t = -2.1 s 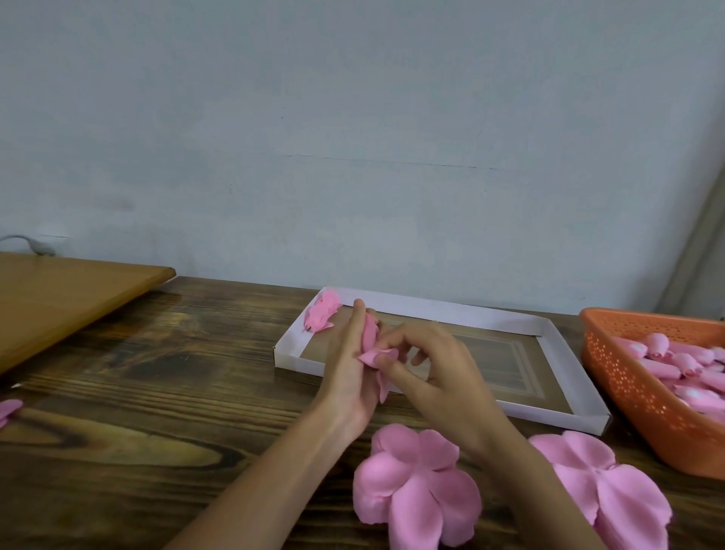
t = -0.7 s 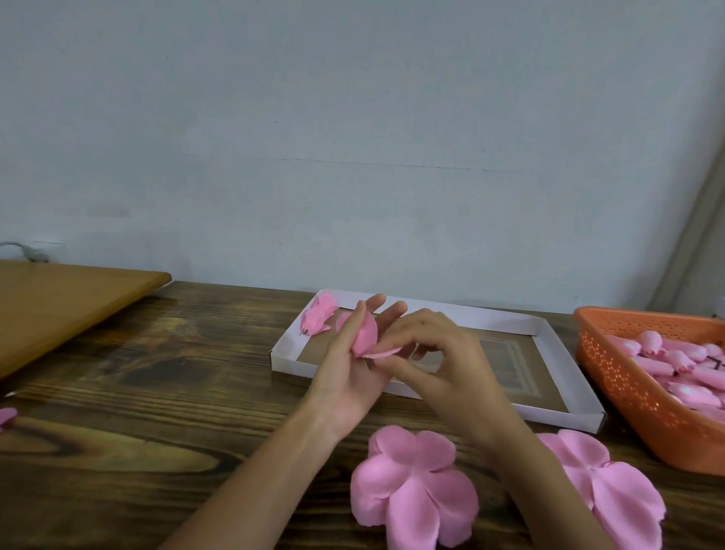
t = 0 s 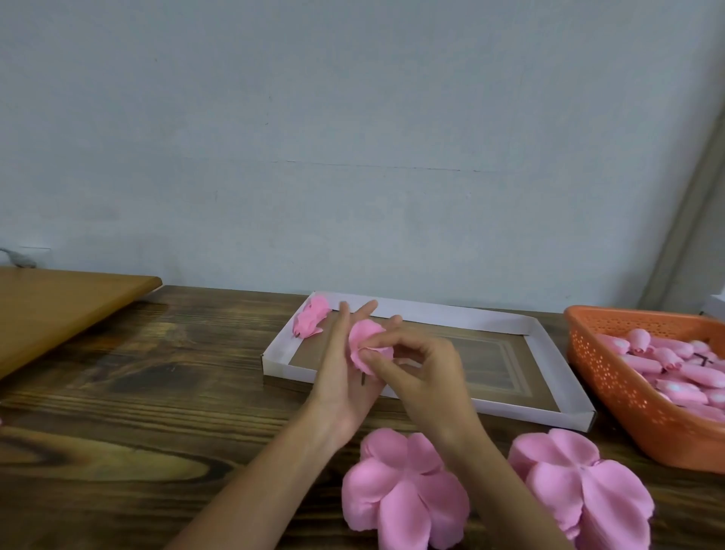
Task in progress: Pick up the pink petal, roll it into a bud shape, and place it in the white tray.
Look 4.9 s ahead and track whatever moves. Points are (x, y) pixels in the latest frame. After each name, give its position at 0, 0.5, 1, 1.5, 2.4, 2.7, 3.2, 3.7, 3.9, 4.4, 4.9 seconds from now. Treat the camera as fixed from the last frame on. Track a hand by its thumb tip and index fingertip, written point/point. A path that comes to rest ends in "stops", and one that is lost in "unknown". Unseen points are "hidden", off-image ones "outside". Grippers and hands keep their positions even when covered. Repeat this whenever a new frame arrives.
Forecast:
pink rose bud: (368, 345) (362, 364) (358, 371) (356, 371) (365, 359) (361, 359) (352, 367) (342, 367) (349, 364) (361, 344) (379, 330)
left hand: (350, 299)/(382, 304) (364, 318)/(379, 352) (353, 314)/(378, 358) (352, 315)/(370, 356) (375, 315)/(379, 344) (366, 313)/(373, 348) (354, 310)/(351, 360) (328, 304)/(344, 330) (326, 302)/(339, 351) (405, 339)/(404, 336) (386, 323)/(392, 318)
right hand: (363, 357)/(361, 349) (352, 360)/(365, 351) (359, 389)/(347, 353) (353, 400)/(359, 386) (367, 375)/(381, 354) (365, 369)/(374, 368) (353, 385)/(360, 387) (337, 390)/(346, 365) (341, 382)/(348, 358) (369, 353)/(356, 348) (384, 344)/(386, 332)

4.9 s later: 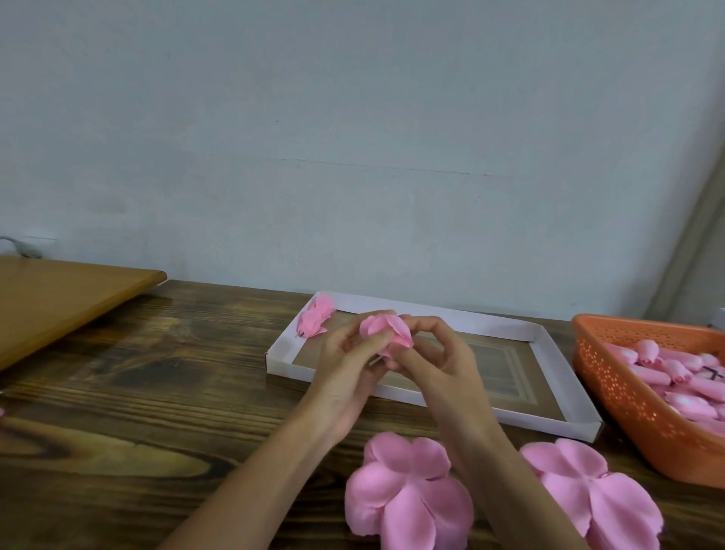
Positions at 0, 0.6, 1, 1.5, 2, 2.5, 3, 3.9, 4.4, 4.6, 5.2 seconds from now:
pink rose bud: (386, 332) (383, 340) (380, 341) (382, 336) (365, 341) (350, 339) (359, 341) (358, 341) (367, 349) stops
left hand: (394, 325)/(399, 320) (381, 334)/(389, 312) (381, 334)/(388, 313) (383, 339)/(389, 307) (412, 342)/(403, 323) (397, 318)/(380, 337) (400, 314)/(415, 322) (395, 311)/(414, 336) (390, 307)/(401, 352) (391, 310)/(384, 355) (384, 307)/(372, 348)
right hand: (391, 346)/(393, 334) (396, 334)/(395, 338) (387, 356)/(391, 360) (373, 363)/(379, 348) (378, 371)/(377, 342) (368, 378)/(390, 344) (378, 368)/(378, 348) (375, 347)/(359, 360) (364, 358)/(356, 351) (362, 351)/(351, 366) (363, 360)/(352, 359)

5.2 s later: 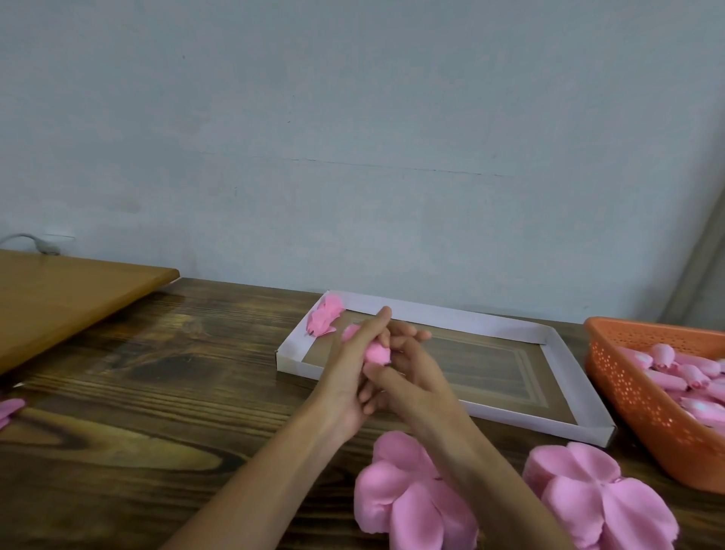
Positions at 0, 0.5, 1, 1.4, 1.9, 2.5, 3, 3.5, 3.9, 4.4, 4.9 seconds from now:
pink rose bud: (375, 353) (360, 334) (374, 355) (377, 356) (376, 359) (380, 369) (343, 339) (364, 349) (363, 350) (336, 336) (330, 335)
left hand: (395, 306)/(383, 347) (403, 305)/(399, 346) (393, 301)/(401, 346) (397, 307)/(378, 355) (402, 309)/(384, 355) (407, 321)/(383, 367) (374, 312)/(364, 352) (399, 339)/(372, 367) (399, 340)/(373, 368) (365, 333)/(341, 361) (361, 327)/(343, 357)
right hand: (373, 359)/(362, 358) (375, 346)/(366, 348) (370, 361)/(368, 352) (368, 355)/(360, 363) (376, 358)/(362, 369) (384, 355)/(369, 380) (399, 360)/(401, 350) (411, 367)/(366, 345) (410, 374)/(363, 347) (384, 423)/(408, 430) (401, 448)/(405, 442)

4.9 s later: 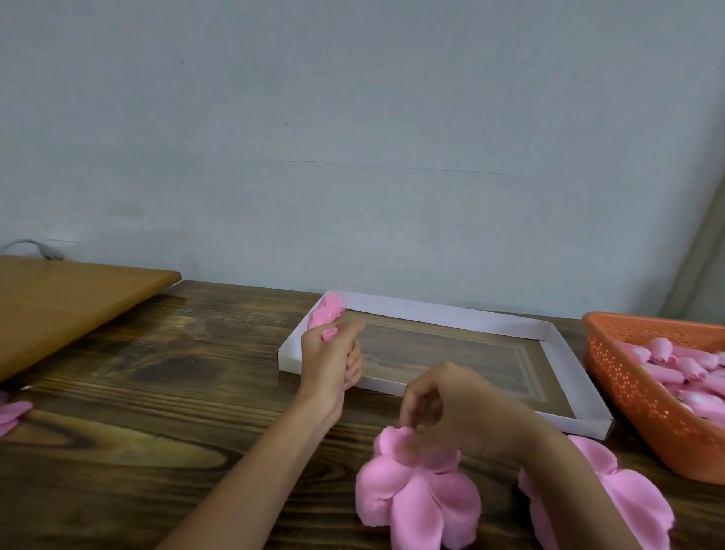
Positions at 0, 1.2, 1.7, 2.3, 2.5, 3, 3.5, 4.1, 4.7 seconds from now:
pink rose bud: (330, 333) (329, 333) (325, 333) (318, 329) (331, 335) (366, 352) (368, 354) (366, 354) (377, 351)
pink five-lobed petal sheet: (417, 476) (415, 466) (389, 420) (414, 371) (410, 377) (395, 377) (393, 371) (385, 371) (399, 373)
left hand: (360, 326)/(343, 355) (361, 325)/(346, 357) (359, 326)/(334, 351) (353, 317)/(339, 345) (351, 309)/(334, 343) (378, 304)/(367, 326) (372, 304)/(388, 324) (379, 302)/(383, 310) (374, 300)/(404, 317)
right hand: (401, 443)/(404, 437) (400, 421)/(399, 409) (404, 365)/(413, 376) (416, 332)/(400, 356) (403, 351)/(403, 364) (399, 354)/(400, 364) (393, 353)/(393, 360) (383, 352)/(380, 358) (368, 366)/(387, 339)

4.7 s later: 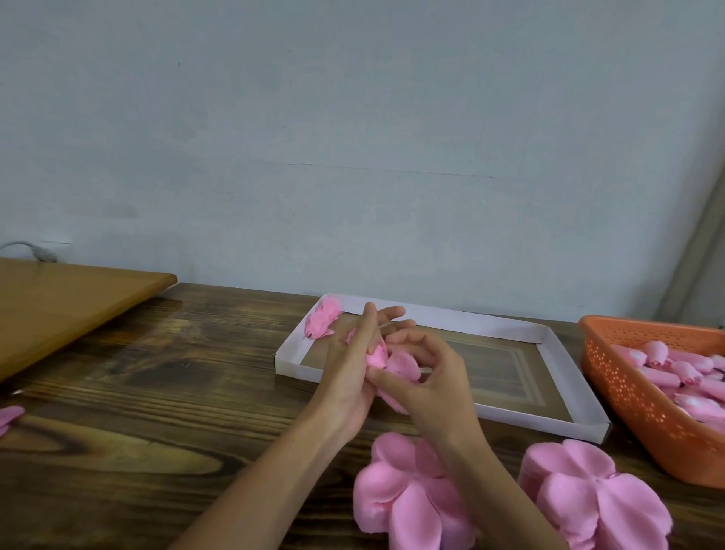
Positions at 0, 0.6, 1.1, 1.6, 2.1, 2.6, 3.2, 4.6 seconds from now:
pink rose bud: (375, 355) (406, 332) (417, 326) (406, 339) (435, 319) (416, 332) (421, 327) (339, 364)
pink five-lobed petal sheet: (398, 378) (409, 373) (404, 363) (408, 377) (423, 361) (402, 364) (415, 369) (375, 390)
left hand: (372, 304)/(402, 321) (401, 339)/(399, 313) (406, 339)/(399, 331) (390, 322)/(400, 326) (409, 330)/(407, 315) (398, 324)/(398, 324) (368, 297)/(391, 317) (314, 332)/(346, 343)
right hand: (367, 371)/(385, 343) (396, 351)/(402, 326) (409, 346)/(419, 324) (399, 359)/(407, 335) (422, 338)/(445, 331) (404, 352)/(424, 338) (408, 343)/(428, 333) (390, 423)/(374, 388)

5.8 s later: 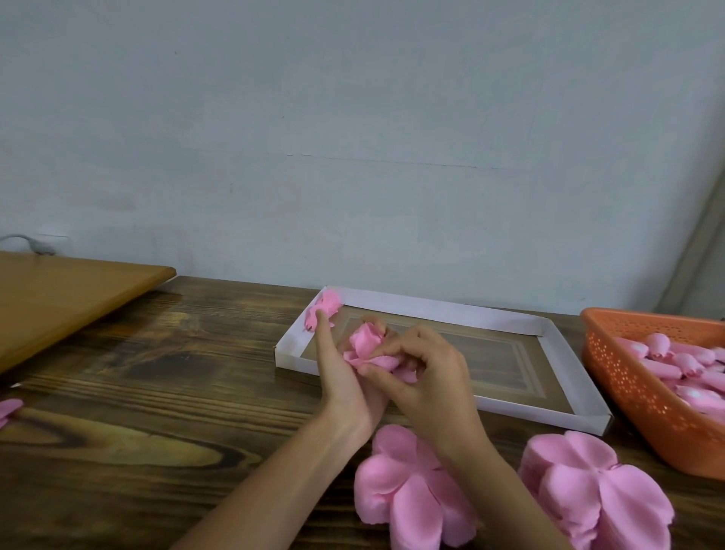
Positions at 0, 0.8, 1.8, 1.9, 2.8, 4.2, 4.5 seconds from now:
pink rose bud: (366, 340) (355, 354) (344, 353) (349, 353) (344, 347) (399, 328) (388, 332)
pink five-lobed petal sheet: (378, 363) (373, 369) (364, 360) (360, 360) (349, 358) (401, 339) (388, 340)
left hand: (330, 304)/(385, 336) (327, 309)/(365, 345) (326, 305)/(355, 329) (329, 306)/(364, 330) (331, 303)/(360, 329) (410, 312)/(414, 309) (423, 334)/(432, 320)
right hand: (359, 370)/(367, 358) (375, 361)/(384, 370) (363, 364)/(384, 353) (363, 363)/(382, 350) (351, 375)/(349, 347) (400, 344)/(394, 336) (401, 340)/(386, 337)

